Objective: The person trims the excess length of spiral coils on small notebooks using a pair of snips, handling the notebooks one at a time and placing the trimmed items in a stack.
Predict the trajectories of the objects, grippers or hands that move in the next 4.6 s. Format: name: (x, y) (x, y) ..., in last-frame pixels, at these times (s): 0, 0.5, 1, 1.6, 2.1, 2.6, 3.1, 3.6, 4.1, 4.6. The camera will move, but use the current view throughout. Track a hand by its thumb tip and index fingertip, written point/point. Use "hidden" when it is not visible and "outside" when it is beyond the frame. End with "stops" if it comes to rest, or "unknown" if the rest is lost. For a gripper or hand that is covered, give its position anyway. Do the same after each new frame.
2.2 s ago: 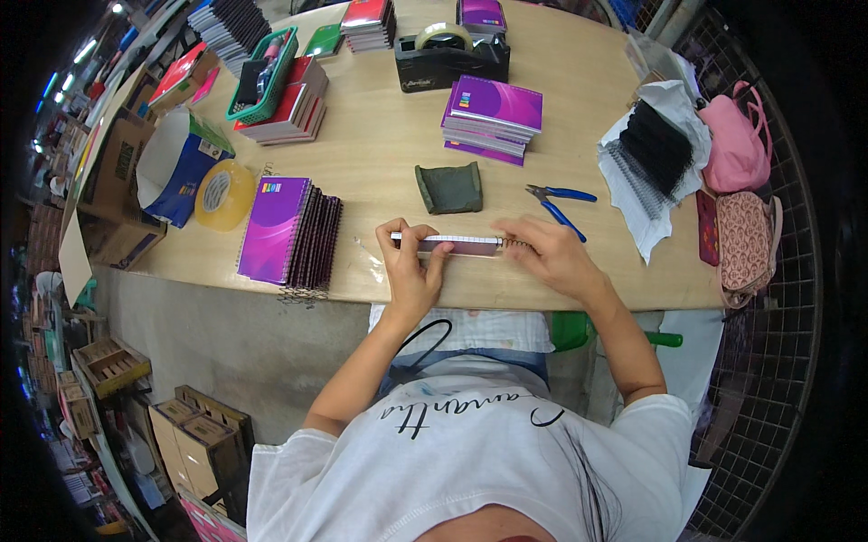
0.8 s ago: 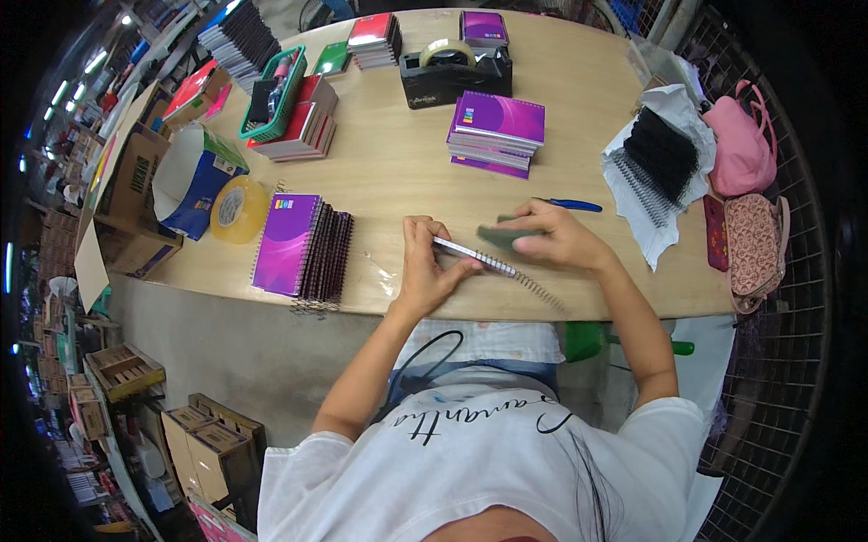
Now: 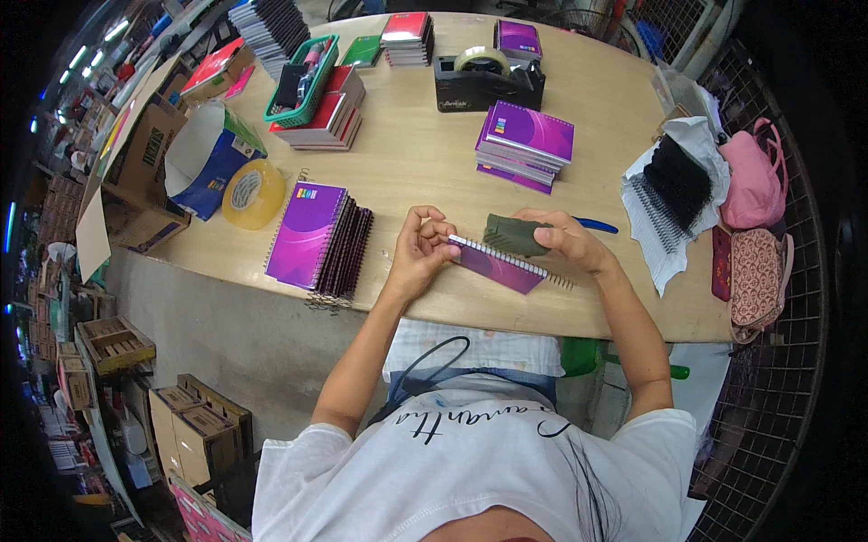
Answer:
purple notebook: (498, 266) (493, 269) (497, 281) (494, 284) (301, 233) stops
purple notebook: (529, 131) (529, 131) (529, 131) (529, 131) (529, 131) (529, 131) (517, 120) (465, 259) stops
dark green pad: (515, 236) (502, 220) stops
blue-handled snips: (586, 226) (586, 226) (556, 238) (519, 258) (585, 240) (542, 230) stops
metal spiral coil: (515, 263) (504, 252) (516, 267) (503, 260) (275, 215) stops
metal spiral coil: hidden hidden hidden hidden hidden hidden hidden (643, 193) (549, 257) (534, 267)
left hand: (460, 250)/(440, 217) (461, 249)/(440, 208) (473, 254)/(445, 195) (475, 258)/(450, 203) (268, 256)/(255, 239) (478, 123)/(458, 107) (492, 107)/(473, 96) (432, 273)/(445, 244) (466, 266)/(456, 256) (463, 261)/(453, 251)
right hand: (520, 244)/(502, 236) (527, 238)/(533, 195) (548, 240)/(549, 207) (518, 267)/(519, 240) (579, 248)/(589, 233) (612, 201)/(626, 196) (648, 202)/(657, 199) (648, 199)/(654, 195) (556, 255)/(547, 242) (527, 268)/(521, 258)

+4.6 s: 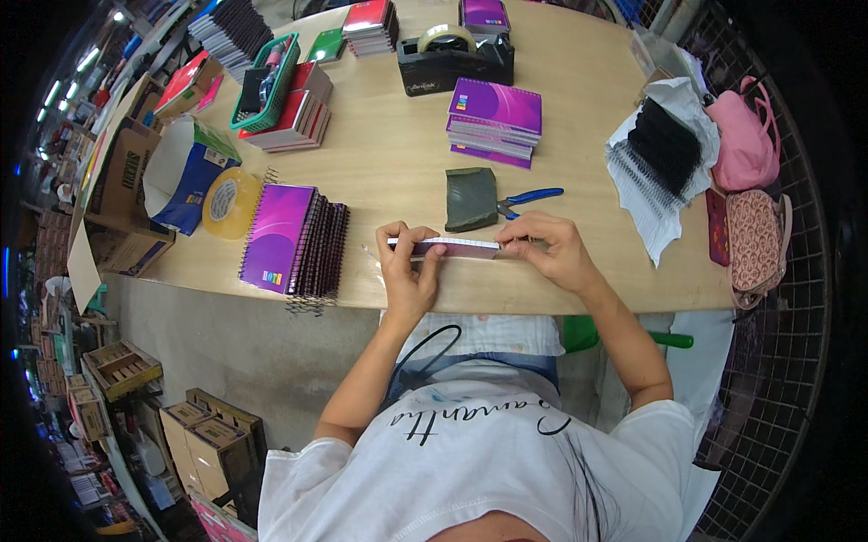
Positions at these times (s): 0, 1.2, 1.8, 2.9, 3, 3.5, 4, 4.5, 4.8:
purple notebook: (450, 248) (448, 249) (455, 251) (460, 256) (465, 256) (475, 269) (478, 274) (470, 280) (283, 271)
dark green pad: (471, 199) (498, 219) (491, 223) (461, 202) stops
blue-handled snips: (522, 205) (522, 205) (522, 205) (522, 205) (522, 205) (512, 204) (519, 213) (512, 232) (564, 206)
metal spiral coil: (518, 247) (529, 265) (495, 255) (475, 237) (480, 238) (495, 251) (500, 258) (494, 273) hidden
left hand: (444, 247)/(432, 238) (452, 251)/(418, 234) (460, 254)/(426, 231) (422, 241)/(391, 196) (427, 241)/(389, 189) (445, 241)/(409, 185) (453, 244)/(416, 184) (449, 249)/(441, 207) (283, 200)/(290, 188)
right hand: (510, 248)/(504, 239) (502, 237)/(490, 224) (486, 224)/(472, 226) (484, 208)/(479, 179) (525, 220)/(528, 183) (508, 229)/(498, 193) (520, 223)/(506, 206) (513, 247)/(510, 224) (563, 216)/(566, 196)

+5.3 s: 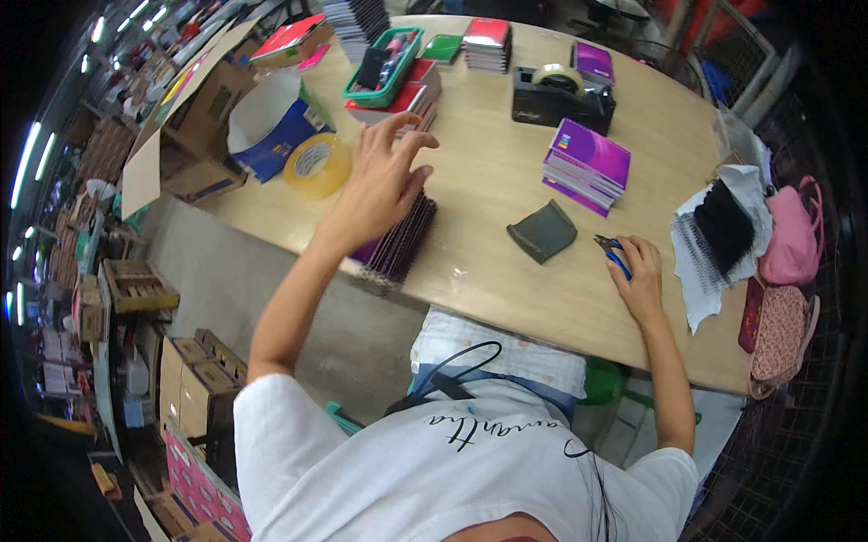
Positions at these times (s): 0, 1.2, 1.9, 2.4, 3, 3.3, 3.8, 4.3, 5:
purple notebook: (591, 152) (509, 268) (510, 268) (513, 270) (514, 275) (515, 274) (516, 273) (531, 282) (533, 295)
dark green pad: (542, 232) (542, 232) (542, 232) (542, 232) (542, 232) (542, 232) (584, 273) (575, 266) (538, 266)
blue-handled snips: (613, 252) (607, 235) stops
metal spiral coil: hidden (600, 276) (581, 279) (575, 287) (577, 285) (569, 281) (586, 300) (572, 312) (538, 298)
left hand: (430, 169)/(433, 150) (501, 265)/(494, 249) (509, 264)/(494, 253) (509, 265)/(497, 255) (524, 275)/(498, 259) (525, 276)/(499, 260) (528, 284)/(498, 250) (538, 293)/(512, 250) (507, 260)/(503, 221)
right hand: (614, 264)/(623, 241) (605, 274)/(600, 261) (576, 283)/(568, 273) (565, 288)/(568, 278) (557, 289)/(563, 269) (551, 291)/(556, 271) (573, 280)/(555, 267) (572, 282)/(556, 264) (551, 260)/(535, 249)

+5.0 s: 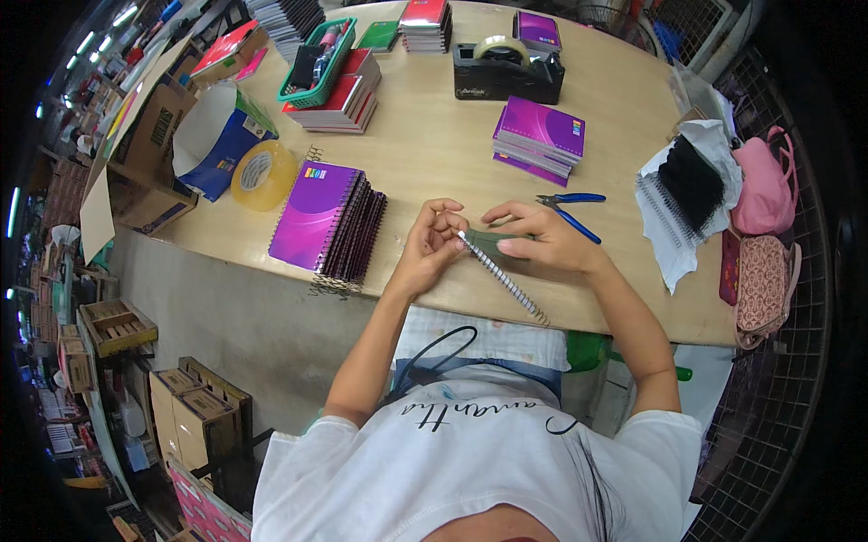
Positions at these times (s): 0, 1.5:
dark green pad: (498, 248) (490, 226)
blue-handled snips: (566, 209) (543, 244)
metal spiral coil: (505, 279) (533, 266)
right hand: (512, 240)/(493, 230) (549, 253)/(545, 224)

